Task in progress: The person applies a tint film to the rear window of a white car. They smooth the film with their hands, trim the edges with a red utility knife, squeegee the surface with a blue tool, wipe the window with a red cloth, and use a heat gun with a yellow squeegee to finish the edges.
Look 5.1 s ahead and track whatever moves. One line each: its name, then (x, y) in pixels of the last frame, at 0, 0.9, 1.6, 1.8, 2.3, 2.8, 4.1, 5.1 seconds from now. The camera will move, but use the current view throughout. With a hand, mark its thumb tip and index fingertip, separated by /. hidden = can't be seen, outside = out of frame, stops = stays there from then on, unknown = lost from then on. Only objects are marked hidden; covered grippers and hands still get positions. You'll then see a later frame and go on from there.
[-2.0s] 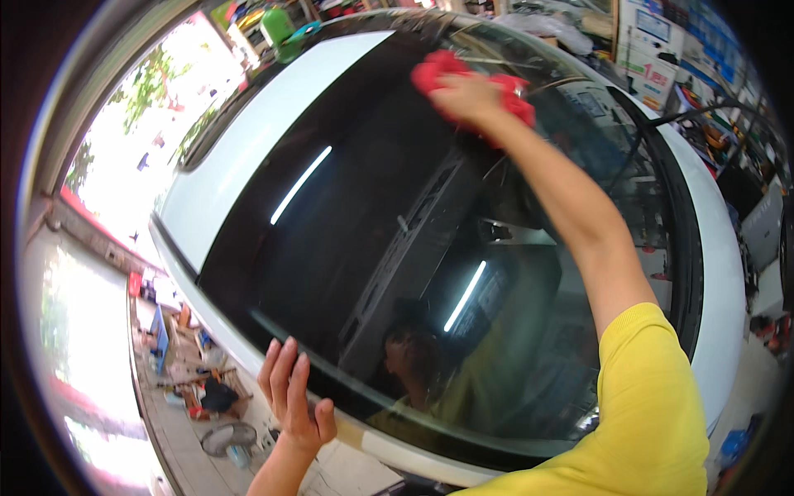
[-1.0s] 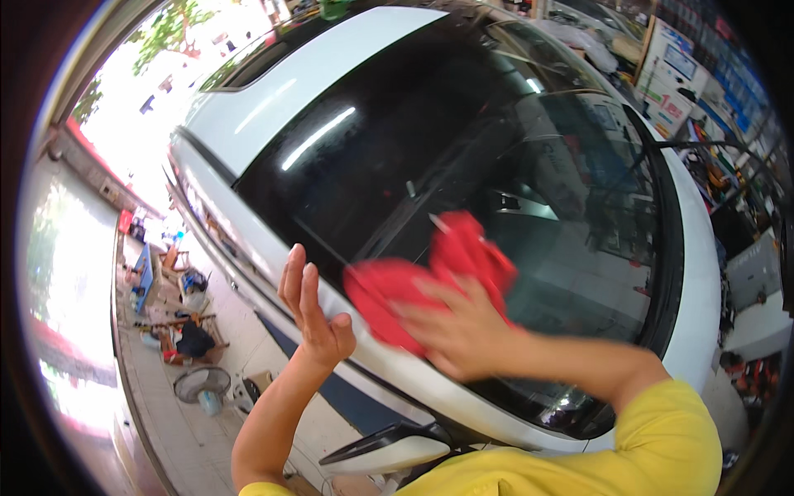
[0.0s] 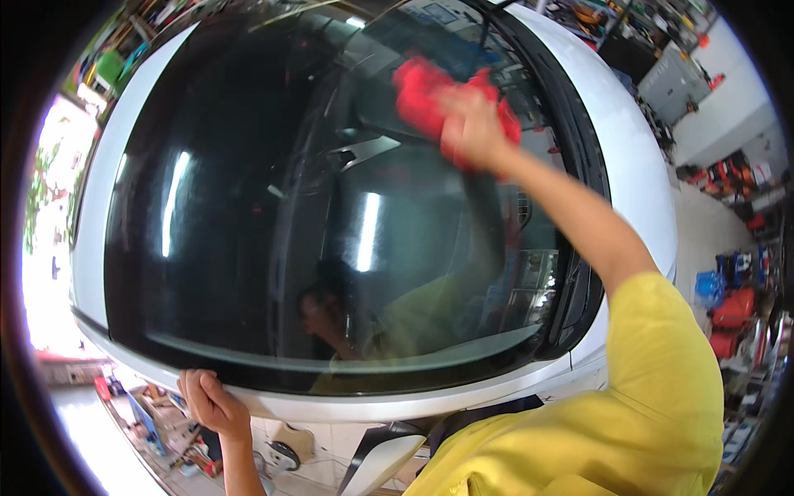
red cloth: (449, 109) (551, 201) (427, 419) (270, 358) (549, 293) (548, 289) (703, 219) (642, 83)
black windshield wiper: (564, 288) (564, 288) (564, 288) (572, 231) (715, 86) hidden hidden hidden
left hand: (200, 374)/(210, 376) (173, 366)/(175, 356) (410, 433)/(384, 399) (302, 360)/(275, 315) (568, 323)/(578, 298) (572, 315)/(578, 298) (706, 217)/(702, 208) (639, 76)/(632, 75)
right hand: (451, 139)/(435, 127) (535, 216)/(540, 191) (559, 283)/(560, 275) (562, 236)/(567, 234) (691, 63)/(683, 73) (688, 53)/(680, 54) (713, 295)/(711, 296) (663, 73)/(663, 76)

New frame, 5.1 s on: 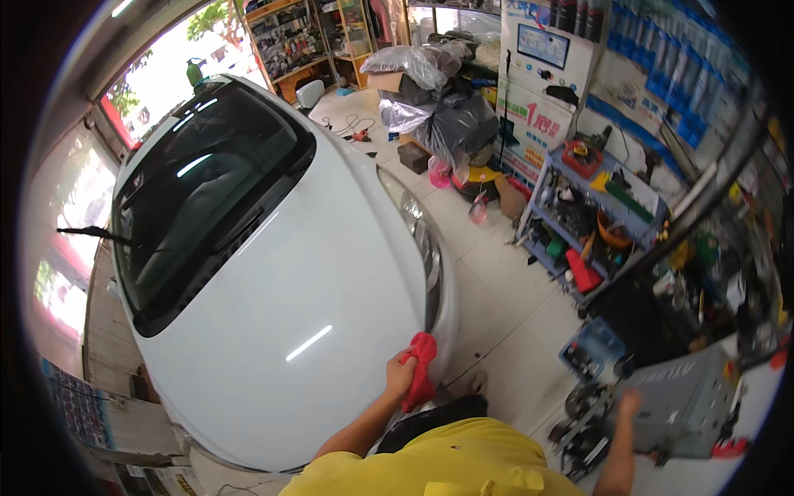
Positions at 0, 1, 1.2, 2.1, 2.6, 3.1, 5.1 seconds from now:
red cloth: (421, 368) (362, 138) (354, 114) (261, 56) (212, 79) stops
yellow triangular squeegee: hidden hidden hidden (212, 72) (212, 72) (207, 78) (261, 85)
left hand: (413, 354)/(415, 343) (359, 133)/(353, 133) (350, 110)/(345, 109) (260, 50)/(256, 49) (212, 73)/(209, 74) (194, 57)/(191, 64) (321, 90)/(323, 92)
right hand: (624, 389)/(620, 394) (454, 104)/(454, 106) (427, 116)/(427, 119) (327, 88)/(328, 92) (292, 85)/(293, 87) (209, 77)/(204, 78) (259, 86)/(258, 88)

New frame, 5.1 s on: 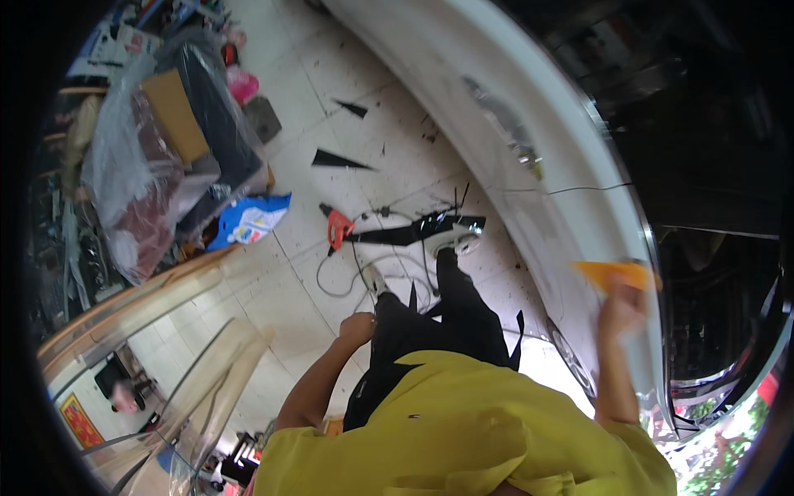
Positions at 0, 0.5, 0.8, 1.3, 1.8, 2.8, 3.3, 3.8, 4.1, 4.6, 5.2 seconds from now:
yellow triangular squeegee: (610, 275) (458, 269) (452, 263) (537, 125) outside outside outside outside outside outside outside
red heat gun: (336, 226) (339, 225) (341, 228) (389, 140) (399, 8) outside outside outside (360, 16) outside outside
left hand: (376, 324)/(373, 318) (346, 248)/(338, 241) (348, 238)/(339, 232) (380, 177)/(379, 162) (403, 55)/(401, 60) (389, 41)/(391, 37) (370, 33)/(379, 17) (372, 31)/(381, 20) (346, 48)/(361, 29) (360, 35)/(368, 24) (359, 24)/(361, 19)
right hand: (617, 272)/(622, 268) (466, 266)/(471, 265) (455, 265)/(460, 265) (530, 129)/(536, 130) outside outside outside outside outside outside outside

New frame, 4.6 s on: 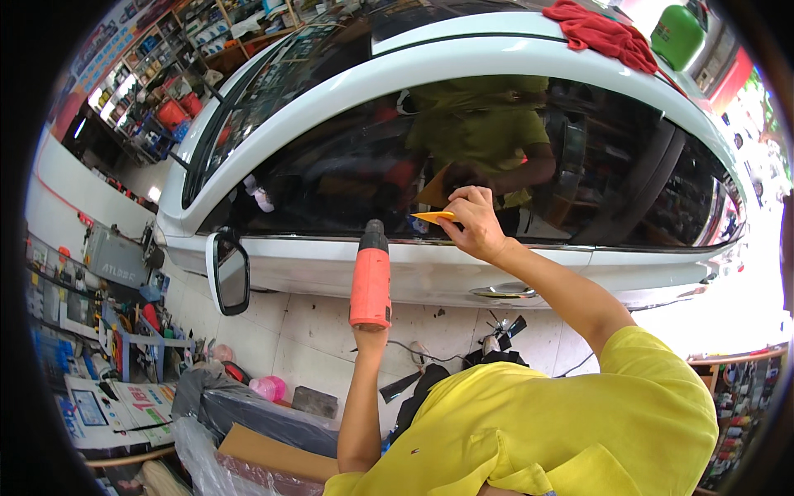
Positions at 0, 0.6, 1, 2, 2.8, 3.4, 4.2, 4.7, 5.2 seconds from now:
yellow triangular squeegee: (433, 217) (385, 178) (377, 159) (355, 233) (389, 153) (384, 231) (343, 165) (338, 230) (316, 192)
red heat gun: (371, 283) (363, 285) (371, 295) (382, 310) (403, 279) (387, 303) (367, 277) (348, 284) (332, 282)
left hand: (386, 313)/(380, 301) (380, 308)/(374, 302) (373, 316)/(374, 302) (392, 336)/(377, 322) (414, 311)/(386, 285) (398, 329)/(370, 303) (378, 307)/(359, 292) (356, 312)/(344, 298) (345, 305)/(328, 292)
right hand: (441, 223)/(446, 216) (397, 184)/(398, 176) (382, 160)/(384, 150) (364, 232)/(364, 229) (398, 150)/(399, 141) (395, 228)/(391, 226) (352, 166)/(348, 160) (341, 228)/(339, 225) (325, 190)/(323, 185)

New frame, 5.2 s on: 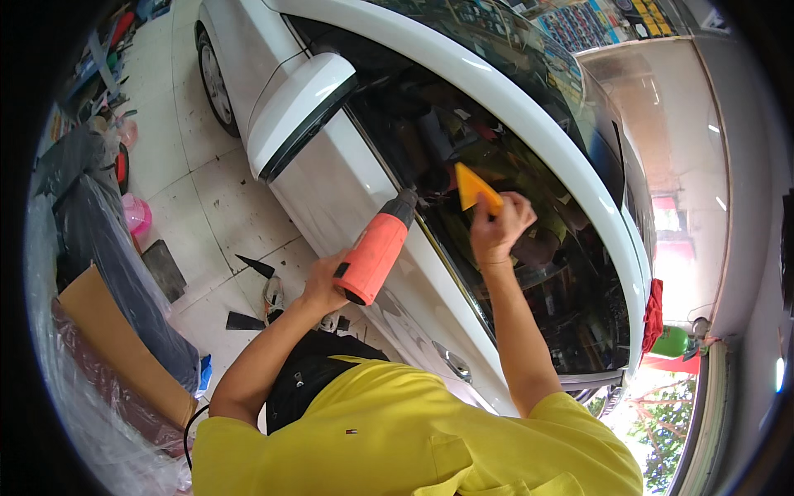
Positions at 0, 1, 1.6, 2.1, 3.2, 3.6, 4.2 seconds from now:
yellow triangular squeegee: (474, 188) (471, 158) (387, 119) (471, 156) (476, 183) (469, 184) (416, 159)
red heat gun: (376, 252) (362, 202) (352, 234) (380, 237) (368, 225) (351, 231) (330, 247)
left hand: (366, 283)/(361, 255) (355, 229)/(348, 208) (348, 266)/(339, 236) (369, 272)/(365, 239) (358, 259)/(357, 241) (334, 255)/(339, 245) (317, 274)/(313, 256)
right hand: (481, 198)/(491, 198) (475, 163)/(485, 162) (394, 121)/(402, 123) (476, 161)/(485, 160) (480, 190)/(488, 187) (471, 191)/(482, 188) (419, 170)/(428, 170)

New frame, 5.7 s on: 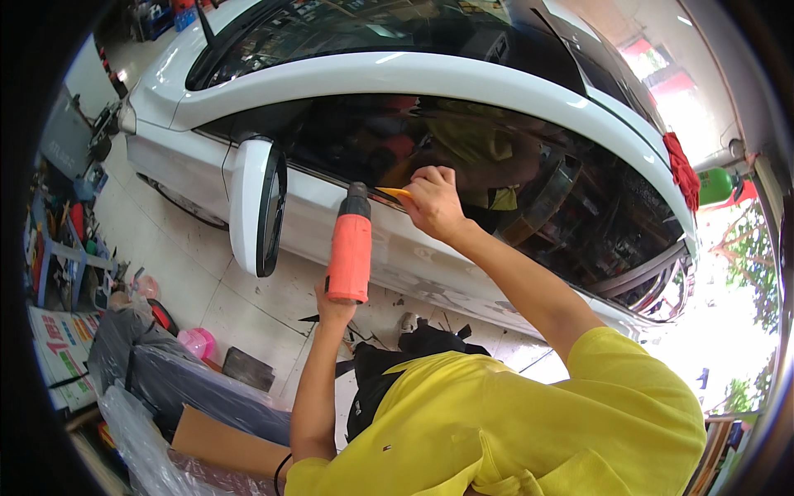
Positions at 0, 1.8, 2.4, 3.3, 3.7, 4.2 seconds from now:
yellow triangular squeegee: (393, 192) (368, 169) (369, 175) (457, 193) (445, 293) (519, 339)
red heat gun: (351, 250) (373, 284) (380, 280) (368, 283) (395, 283) (483, 300)
left hand: (356, 280)/(351, 274) (381, 309)/(360, 285) (385, 310)/(361, 282) (377, 309)/(354, 277) (397, 308)/(389, 294) (477, 321)/(475, 301)
right hand: (401, 198)/(408, 194) (373, 166)/(379, 162) (376, 169)/(378, 165) (418, 210)/(414, 205) (447, 295)/(438, 283) (517, 317)/(525, 332)

